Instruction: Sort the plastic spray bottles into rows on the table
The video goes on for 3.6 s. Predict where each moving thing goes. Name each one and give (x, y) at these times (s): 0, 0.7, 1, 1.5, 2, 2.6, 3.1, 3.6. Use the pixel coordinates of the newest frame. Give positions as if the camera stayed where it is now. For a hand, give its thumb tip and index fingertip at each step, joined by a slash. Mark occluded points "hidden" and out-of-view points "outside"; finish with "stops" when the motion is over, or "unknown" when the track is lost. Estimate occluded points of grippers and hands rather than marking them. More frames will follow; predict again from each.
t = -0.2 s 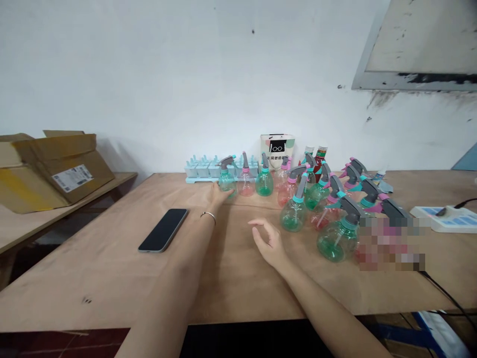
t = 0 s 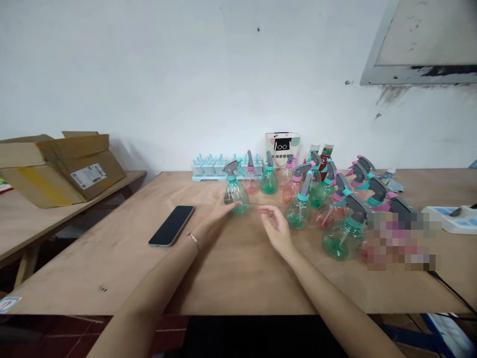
green spray bottle: (236, 186) (254, 221) (266, 225) (268, 241) (267, 251) (263, 248) (264, 246) (265, 254)
right hand: (263, 214)/(261, 209) (273, 187)/(257, 191) (271, 186)/(265, 182) (276, 191)/(272, 202) (274, 200)/(271, 209) (265, 203)/(264, 208) (267, 207)/(265, 208) (263, 210)/(262, 215)

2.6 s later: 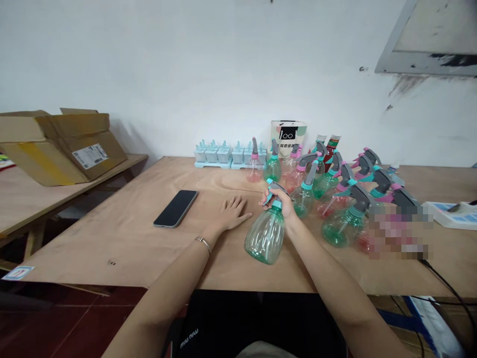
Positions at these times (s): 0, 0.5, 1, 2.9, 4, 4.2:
green spray bottle: (267, 231) (267, 230) (269, 236) (316, 219) stops
pink spray bottle: (254, 165) (254, 165) (254, 165) (255, 165) (272, 226) (273, 238)
right hand: (269, 190)/(268, 195) (271, 194)/(269, 195) (268, 196)/(266, 201) (325, 250)/(328, 241) (268, 193)/(258, 188) (266, 201)/(256, 198)

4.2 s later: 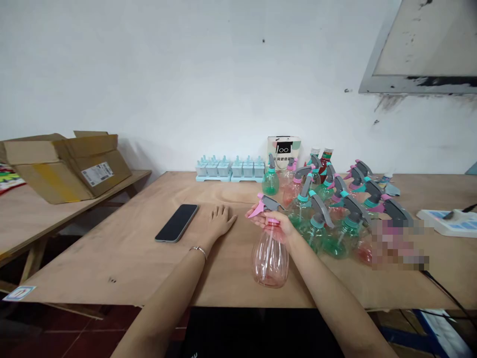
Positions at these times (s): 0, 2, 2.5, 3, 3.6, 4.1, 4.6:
pink spray bottle: (271, 250) (268, 252) (269, 252) (262, 230) (272, 195) (271, 195) (250, 193)
left hand: (236, 216)/(230, 208) (184, 218)/(166, 216) (187, 207)/(171, 203) (268, 251)/(264, 217) (277, 209)/(268, 190) (282, 192)/(262, 169) (237, 171)/(242, 170)
right hand: (265, 214)/(255, 211) (268, 223)/(258, 214) (270, 222)/(259, 214) (261, 206)/(264, 193) (256, 247)/(250, 246) (254, 250)/(249, 253) (257, 263)/(255, 269)

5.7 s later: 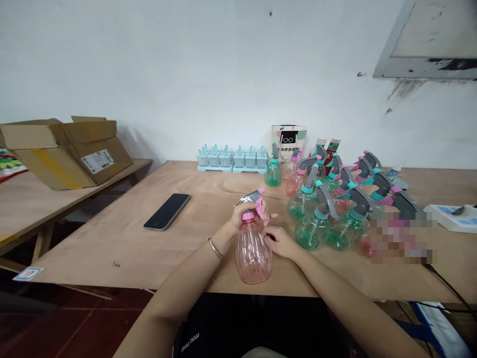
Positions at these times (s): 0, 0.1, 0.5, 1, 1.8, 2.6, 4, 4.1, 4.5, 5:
pink spray bottle: (253, 246) (250, 246) (247, 249) (250, 248) (240, 171) (241, 163) stops
green spray bottle: (274, 170) (274, 170) (274, 170) (274, 170) (274, 170) (274, 170) (259, 207) (255, 219) (254, 237) (251, 242)
left hand: (260, 205)/(262, 214) (259, 205)/(263, 212) (256, 206)/(260, 211) (258, 208)/(263, 213) (244, 151)/(243, 147) (246, 164)/(230, 155) (257, 183)/(263, 178) (256, 193)/(262, 185) (256, 211)/(261, 200) (258, 208)/(261, 207)

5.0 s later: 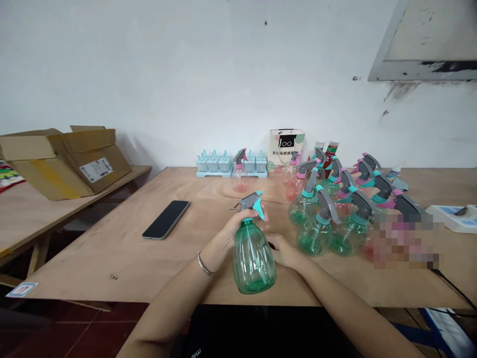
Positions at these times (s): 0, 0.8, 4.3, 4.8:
green spray bottle: (253, 251) (257, 258) (222, 173) (222, 173)
left hand: (259, 215)/(262, 213) (266, 222)/(273, 219) (297, 221)/(290, 200) (335, 229)/(322, 199)
right hand: (261, 247)/(261, 253) (261, 247)/(261, 252) (259, 239)/(254, 231) (254, 242)/(251, 227)

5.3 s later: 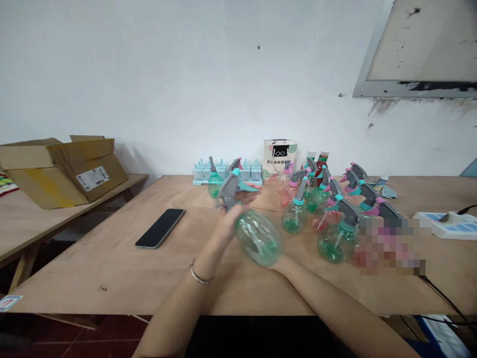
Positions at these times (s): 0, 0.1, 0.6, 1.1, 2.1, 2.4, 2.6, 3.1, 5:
green spray bottle: (295, 212) (295, 212) (295, 212) (295, 212) (295, 212) (295, 212) (295, 212) (295, 212) (257, 236)
green spray bottle: (254, 230) (227, 225) (227, 241) (232, 248) (233, 260) (236, 242) (216, 203) (207, 197) (207, 196)
left hand: (249, 204)/(252, 190) (226, 198)/(235, 189) (229, 215)/(236, 209) (234, 224)/(243, 213) (241, 233)/(250, 228) (239, 219)/(245, 212) (218, 188)/(216, 178) (211, 183)/(209, 174) (258, 202)/(256, 208)

